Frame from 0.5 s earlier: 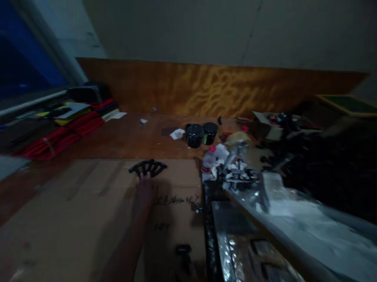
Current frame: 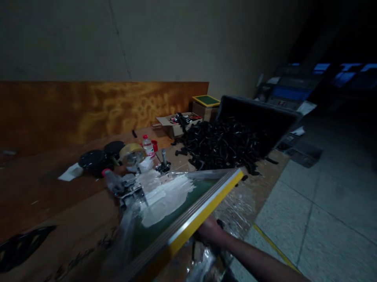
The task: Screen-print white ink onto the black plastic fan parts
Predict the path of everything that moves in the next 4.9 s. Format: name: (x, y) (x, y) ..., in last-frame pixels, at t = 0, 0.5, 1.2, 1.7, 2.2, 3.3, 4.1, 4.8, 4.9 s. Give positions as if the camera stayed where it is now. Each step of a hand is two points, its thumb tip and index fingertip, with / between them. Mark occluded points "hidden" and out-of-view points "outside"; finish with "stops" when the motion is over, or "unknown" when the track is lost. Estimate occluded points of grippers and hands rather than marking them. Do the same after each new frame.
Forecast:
heap of black plastic fan parts: (215, 146) (215, 146) (201, 154) (206, 160) (215, 171) (228, 166) (226, 171) stops
right hand: (190, 224)/(184, 220) (226, 163)/(223, 161) (198, 136)/(201, 142) (198, 145)/(201, 148) (212, 168)/(210, 164) (243, 154)/(243, 155) (225, 162)/(222, 159) (240, 168)/(237, 168) (238, 168)/(235, 168)

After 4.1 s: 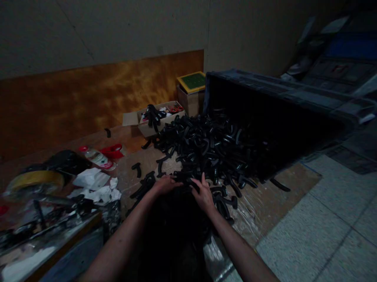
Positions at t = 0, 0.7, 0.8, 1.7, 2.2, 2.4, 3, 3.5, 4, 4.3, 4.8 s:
aluminium printing screen with yellow edge: (41, 249) (41, 249) (41, 249) (41, 249) (62, 251) (23, 275) outside outside outside outside outside
small ink squeegee: outside outside outside outside outside outside outside outside (25, 229) stops
heap of black plastic fan parts: (180, 208) (180, 209) (181, 209) (118, 268) stops
black T-shaped fan part: hidden hidden hidden (176, 182) outside outside hidden hidden hidden outside outside
left hand: (183, 184)/(179, 189) (160, 238)/(153, 226) (162, 232)/(155, 222) outside outside unknown
right hand: (190, 187)/(189, 180) (214, 197)/(215, 191) (210, 197)/(211, 190) (174, 192)/(174, 179) outside outside outside outside (28, 248)/(44, 222) outside/(87, 279) (122, 242)/(129, 232)

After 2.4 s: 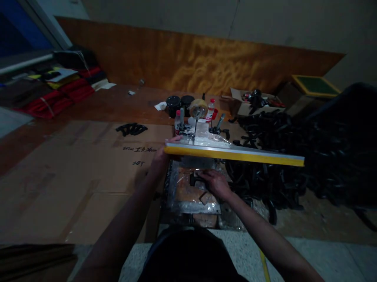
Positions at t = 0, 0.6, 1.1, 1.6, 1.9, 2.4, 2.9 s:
aluminium printing screen with yellow edge: (217, 149) (202, 183) (202, 182) (208, 179) (215, 149) stops
small ink squeegee: (202, 130) (198, 158) (195, 180) (200, 130) stops
black T-shaped fan part: (196, 179) hidden hidden hidden (197, 179) (147, 173) hidden
left hand: (168, 142)/(176, 139) (179, 184)/(176, 174) (179, 184)/(176, 177) (171, 169)/(176, 169) (176, 148)/(179, 147) (152, 179)/(151, 180) unknown
right hand: (209, 178)/(203, 174) (200, 164)/(197, 159) (202, 183)/(199, 183) (216, 139)/(216, 132) (209, 174)/(211, 174) (234, 169)/(236, 167) (211, 178)/(205, 174)

